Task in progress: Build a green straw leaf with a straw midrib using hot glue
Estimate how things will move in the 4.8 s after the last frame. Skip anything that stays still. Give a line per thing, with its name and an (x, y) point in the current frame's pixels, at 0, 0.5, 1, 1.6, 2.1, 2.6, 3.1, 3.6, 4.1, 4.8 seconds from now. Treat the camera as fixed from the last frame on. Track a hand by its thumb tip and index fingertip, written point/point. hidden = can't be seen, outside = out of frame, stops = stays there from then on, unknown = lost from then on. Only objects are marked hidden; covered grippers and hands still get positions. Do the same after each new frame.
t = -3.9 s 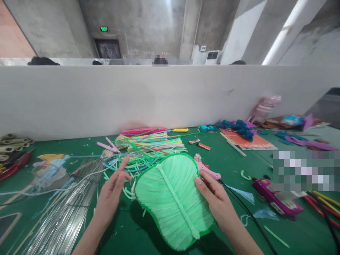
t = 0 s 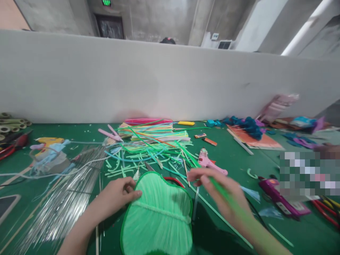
green straw leaf: (157, 214) (159, 206) (165, 198) (169, 189) (161, 209) (161, 219) (162, 218) (163, 218) (164, 217) (164, 220)
long green straw: (228, 198) (202, 217) (212, 210) (220, 187) (187, 188) (179, 180) (174, 180) (169, 172) (166, 175) (171, 179)
left hand: (141, 192)/(137, 191) (144, 187)/(141, 179) (148, 184)/(144, 171) (127, 163)/(144, 165) (147, 186)/(149, 172) (143, 192)/(149, 181) (151, 187)/(152, 181) (152, 186)/(151, 181) (154, 189)/(151, 186) (154, 189)/(151, 187)
right hand: (202, 179)/(192, 172) (189, 197)/(188, 184) (194, 193)/(192, 183) (205, 216)/(196, 212) (171, 191)/(164, 177) (150, 183)/(153, 177) (150, 182)/(155, 177) (149, 181)/(154, 181) (149, 188)/(154, 184) (155, 188)/(153, 185)

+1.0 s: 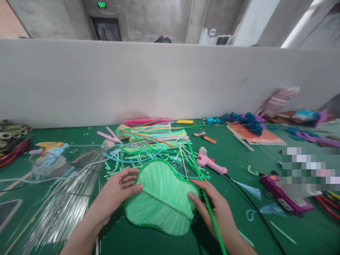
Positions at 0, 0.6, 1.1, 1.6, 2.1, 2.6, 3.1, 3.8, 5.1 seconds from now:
green straw leaf: (162, 198) (165, 189) (158, 209) (158, 219) (160, 218) (160, 219) (161, 217) (162, 221) (162, 223)
long green straw: (209, 209) (215, 185) (182, 188) (175, 180) (171, 180) (166, 172) (163, 175) (168, 179) (199, 203)
left hand: (145, 184)/(141, 172) (123, 164)/(141, 166) (143, 187)/(147, 173) (140, 193)/(146, 181) (147, 188)/(149, 181) (149, 187)/(148, 181) (150, 190)/(149, 186) (150, 189)/(149, 187) (149, 185)/(148, 178)
right hand: (191, 193)/(189, 182) (201, 215)/(190, 212) (166, 192)/(158, 178) (146, 184)/(149, 178) (147, 183)/(151, 178) (145, 182)/(151, 182) (146, 189)/(151, 184) (152, 188)/(151, 186) (184, 200)/(180, 179)

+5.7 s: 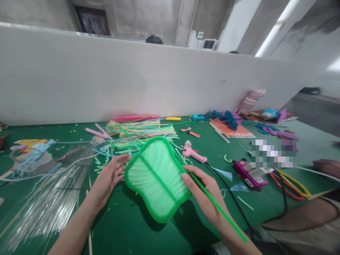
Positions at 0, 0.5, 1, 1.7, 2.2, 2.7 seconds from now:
green straw leaf: (158, 178) (131, 168) (141, 167) (162, 198) (159, 195) (159, 195)
long green straw: (205, 191) (140, 187) (218, 174) (208, 178) (176, 182) (175, 180)
left hand: (119, 155)/(130, 156) (92, 163)/(123, 160) (124, 155)/(134, 154) (157, 165)/(157, 166) (129, 196)/(134, 193) (133, 204)/(136, 202)
right hand: (183, 174)/(180, 171) (143, 217)/(137, 196) (209, 171)/(203, 156) (215, 173)/(203, 175) (177, 176)/(175, 184) (178, 175)/(177, 182)

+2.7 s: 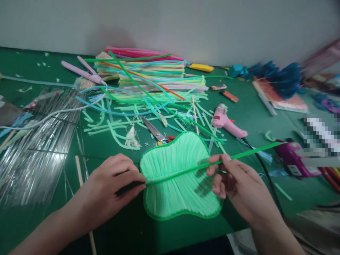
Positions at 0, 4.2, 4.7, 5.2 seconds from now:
long green straw: (214, 164) hidden hidden (182, 184)
pink hot glue gun: (227, 123) (227, 123) (223, 119) (233, 116)
right hand: (219, 156)/(208, 162) (254, 154)/(248, 147) (230, 129)/(228, 122) (240, 126)/(238, 110)

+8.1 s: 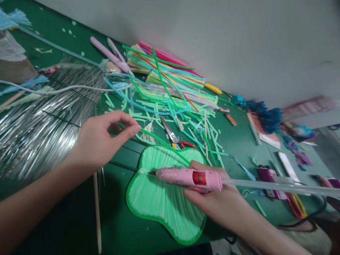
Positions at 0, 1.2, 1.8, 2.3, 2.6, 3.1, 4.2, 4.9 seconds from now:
long green straw: (166, 145) (168, 147) (160, 141) (155, 136) (154, 136) (152, 136) stops
pink hot glue gun: (189, 178) (205, 184) (214, 188) (218, 189) (220, 190) (224, 192) (234, 197) (240, 198)
left hand: (139, 125)/(135, 128) (135, 119)/(129, 120) (125, 108)/(119, 109) (111, 96)/(111, 98) (112, 98)/(108, 100) (111, 100)/(107, 100) stops
right hand: (191, 185)/(200, 189) (204, 193)/(211, 195) (211, 195)/(221, 199) (214, 197)/(222, 199) (215, 199)/(222, 200) (219, 199)/(227, 203) (225, 201)/(224, 206) (225, 203)/(233, 209)

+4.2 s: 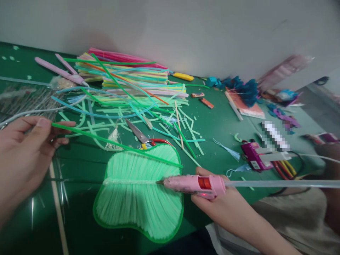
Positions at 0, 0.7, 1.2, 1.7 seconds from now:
left hand: (55, 122)/(51, 124) (55, 122)/(51, 123) (54, 122)/(52, 125) (49, 120)/(59, 130)
right hand: (197, 189)/(195, 195) (195, 191)/(201, 196) (193, 192)/(201, 193) (196, 192)/(202, 192)

